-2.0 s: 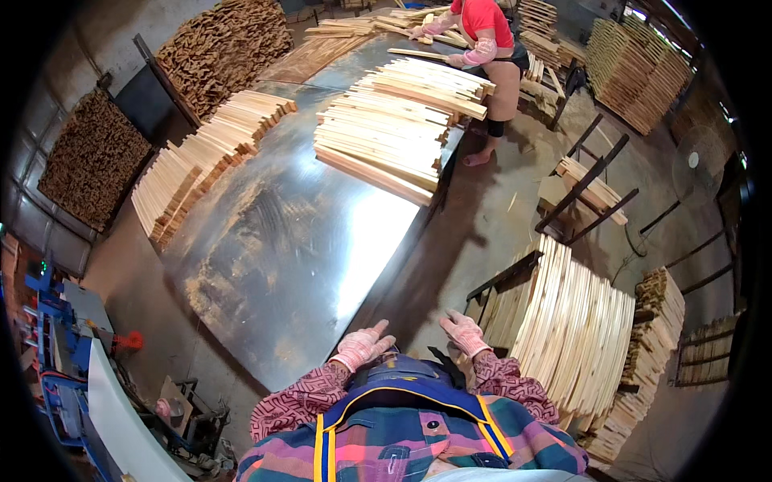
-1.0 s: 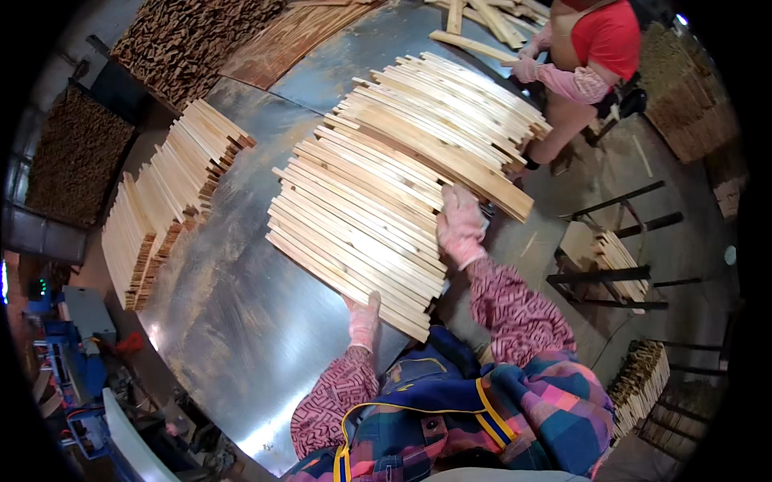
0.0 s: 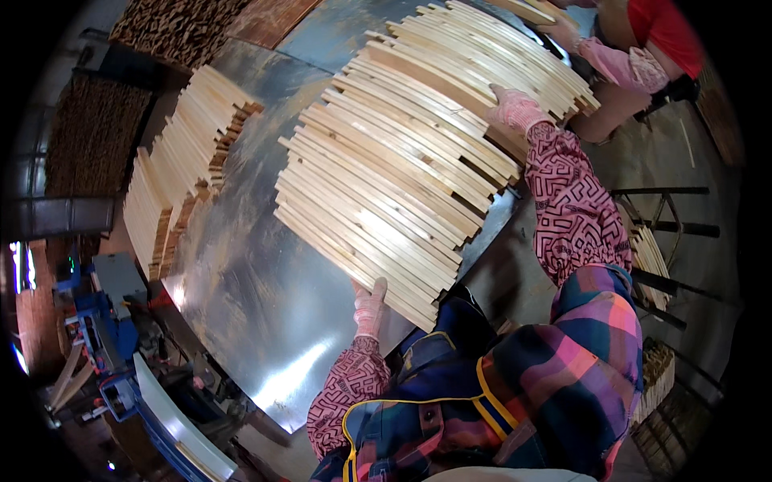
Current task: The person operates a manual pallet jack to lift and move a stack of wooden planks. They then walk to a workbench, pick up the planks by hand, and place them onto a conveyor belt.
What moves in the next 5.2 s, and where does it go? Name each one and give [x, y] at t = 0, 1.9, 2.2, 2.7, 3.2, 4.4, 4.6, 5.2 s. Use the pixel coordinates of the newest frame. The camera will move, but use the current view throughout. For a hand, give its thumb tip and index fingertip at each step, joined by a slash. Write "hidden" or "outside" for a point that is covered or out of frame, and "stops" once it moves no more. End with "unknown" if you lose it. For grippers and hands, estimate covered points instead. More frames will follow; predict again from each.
wide bundle of pale wooden slats: [380, 205] [392, 208] [392, 208] [392, 208] [392, 208] [351, 236] [358, 248] [417, 116]
single wooden plank: [449, 93] [546, 457] [504, 435] hidden hidden hidden hidden hidden
left hand: [382, 281]/[348, 275] [470, 448]/[497, 442] [461, 437]/[483, 425] [454, 433]/[472, 414] [397, 347]/[392, 320] [326, 274]/[312, 275] [345, 294]/[344, 290] [375, 177]/[383, 173]
right hand: [485, 119]/[495, 90] [526, 463]/[536, 458] [503, 440]/[516, 439] [532, 435]/[544, 432] [460, 305]/[474, 289] [386, 208]/[400, 175] [396, 235]/[403, 204] [442, 66]/[442, 75]

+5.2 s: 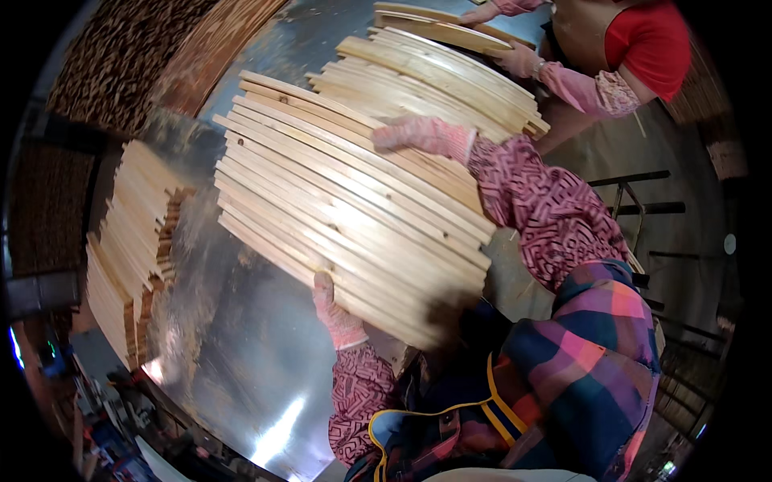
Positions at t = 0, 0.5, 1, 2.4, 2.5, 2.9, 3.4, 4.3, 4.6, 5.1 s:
wide bundle of pale wooden slats: [350, 205] [380, 176] [372, 183] [322, 347] [301, 382] [287, 453] [285, 435] [329, 465] [318, 460] outside
left hand: [319, 277]/[327, 261] [346, 240]/[343, 234] [347, 236]/[332, 235] [310, 409]/[296, 392] [298, 423]/[296, 408] [285, 477]/[292, 464] [279, 459]/[283, 444] outside/[316, 475] outside/[299, 468] outside
right hand: [370, 141]/[372, 141] [512, 147]/[509, 150] [491, 177]/[498, 160] [381, 279]/[398, 266] [339, 320]/[365, 302] [313, 426]/[323, 406] [316, 378]/[320, 363] [397, 425]/[388, 416] [356, 422]/[352, 411] [303, 461]/[303, 448]

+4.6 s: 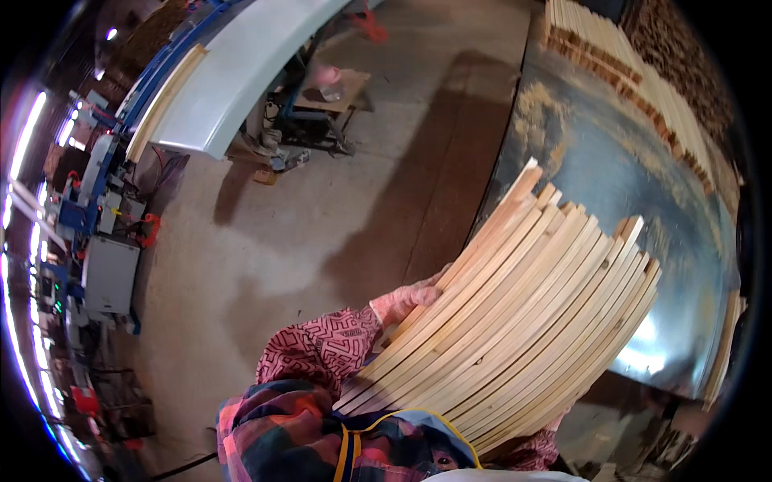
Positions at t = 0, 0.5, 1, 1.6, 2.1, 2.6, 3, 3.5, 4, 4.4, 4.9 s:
wide bundle of pale wooden slats: [513, 319] [461, 291] [234, 134] [218, 119] [179, 98] [168, 110] [162, 109] [158, 106] [158, 107] [158, 107] [179, 99]
left hand: [433, 297]/[459, 276] [346, 281]/[373, 260] [161, 146]/[189, 137] [166, 111]/[165, 99] [162, 102]/[166, 99] [144, 104]/[151, 103] [144, 103]/[151, 98] [145, 104]/[150, 99] [142, 101]/[149, 97] [140, 104]/[149, 97] [173, 92]/[175, 81]
right hand: [593, 369]/[577, 355] [585, 310]/[564, 299] [325, 102]/[336, 119] [231, 66]/[247, 72] [186, 65]/[200, 69] [189, 89]/[200, 85] [170, 90]/[179, 84] [159, 80]/[167, 77] [160, 84]/[177, 82] [162, 90]/[169, 88] [202, 79]/[209, 74]

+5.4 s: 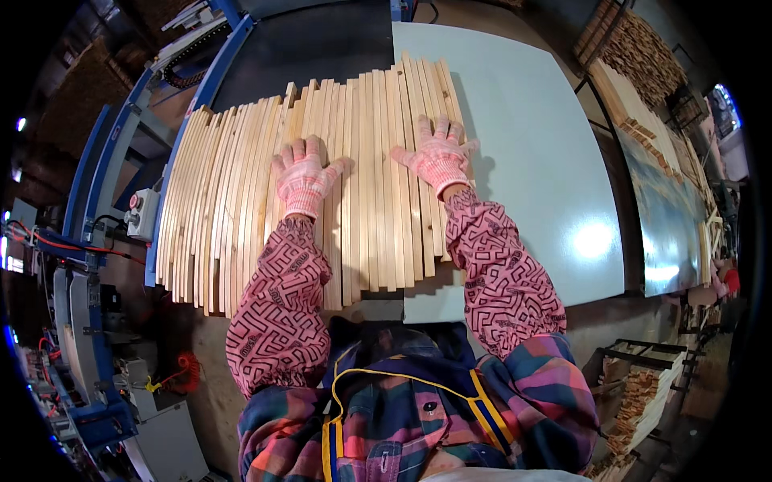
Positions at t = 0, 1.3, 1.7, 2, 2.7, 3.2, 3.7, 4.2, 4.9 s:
wide bundle of pale wooden slats: [316, 193] [272, 207] [288, 199] [283, 204] [302, 53] stops
narrow stack of wooden slats: hidden [481, 190] [474, 194] [473, 186] [482, 185] [471, 191] [472, 200] [466, 243] [443, 234]
left hand: [345, 162]/[313, 143] [165, 226]/[140, 214] [232, 172]/[214, 158] [343, 190]/[332, 153] [144, 218]/[131, 214] [260, 206]/[232, 174] [444, 233]/[416, 203] [445, 269]/[422, 231] [416, 221]/[402, 205]
right hand: [398, 150]/[430, 117] [477, 192]/[502, 158] [468, 191]/[495, 160] [468, 190]/[493, 158] [481, 195]/[505, 163] [458, 192]/[486, 158] [525, 205]/[527, 190] [489, 235]/[499, 210] [545, 356]/[549, 339]

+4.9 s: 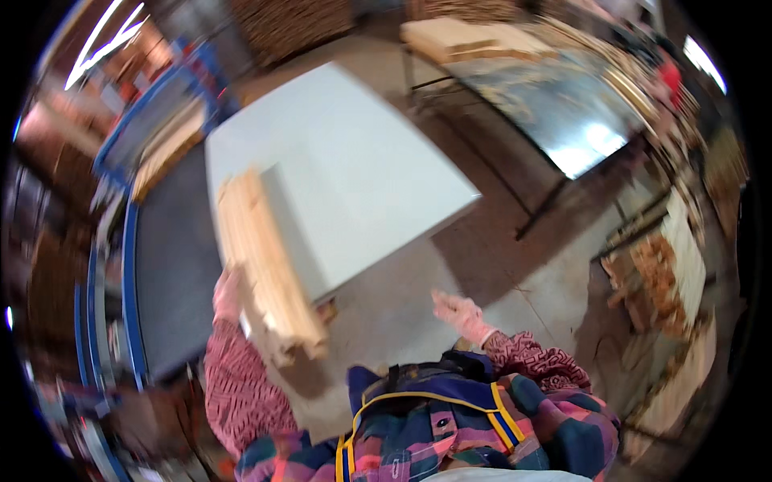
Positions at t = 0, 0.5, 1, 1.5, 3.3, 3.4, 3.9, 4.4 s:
narrow stack of wooden slats: [265, 265] [252, 236] stops
single long wooden plank: hidden [629, 101] [629, 101] [629, 101] [623, 105] [623, 105] [636, 80] [674, 121]
left hand: [235, 267]/[234, 262] [403, 175]/[385, 156] [567, 204]/[565, 189] [585, 174]/[581, 165] [620, 126]/[611, 122] [621, 117]/[614, 108] [636, 92]/[631, 81] [674, 135]/[672, 135]
right hand: [437, 312]/[437, 294] [528, 286]/[524, 281] [595, 274]/[592, 280] [611, 267]/[606, 267] [642, 139]/[640, 141] [645, 138]/[643, 140] [648, 119]/[648, 120] [676, 158]/[680, 156]

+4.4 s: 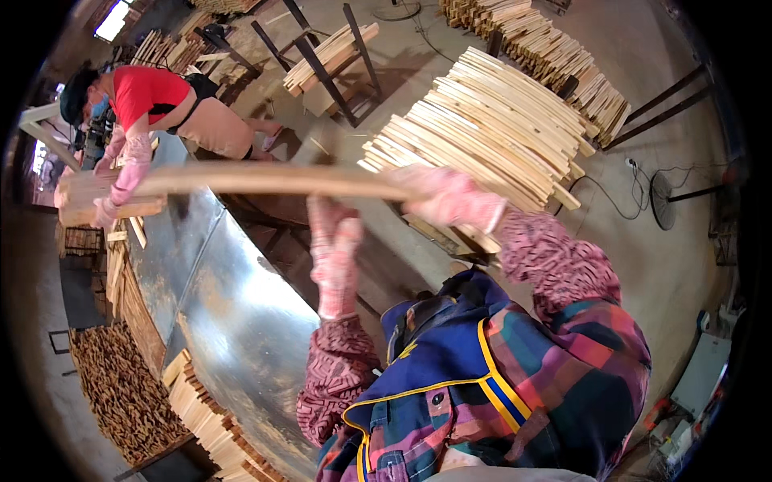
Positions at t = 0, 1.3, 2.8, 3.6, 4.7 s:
left hand: [355, 224]/[324, 196] [453, 335]/[421, 325] [564, 378]/[541, 378] [595, 450]/[589, 452] outside
right hand: [411, 205]/[389, 174] [419, 264]/[412, 235] [556, 348]/[549, 337] [585, 465]/[578, 465] outside

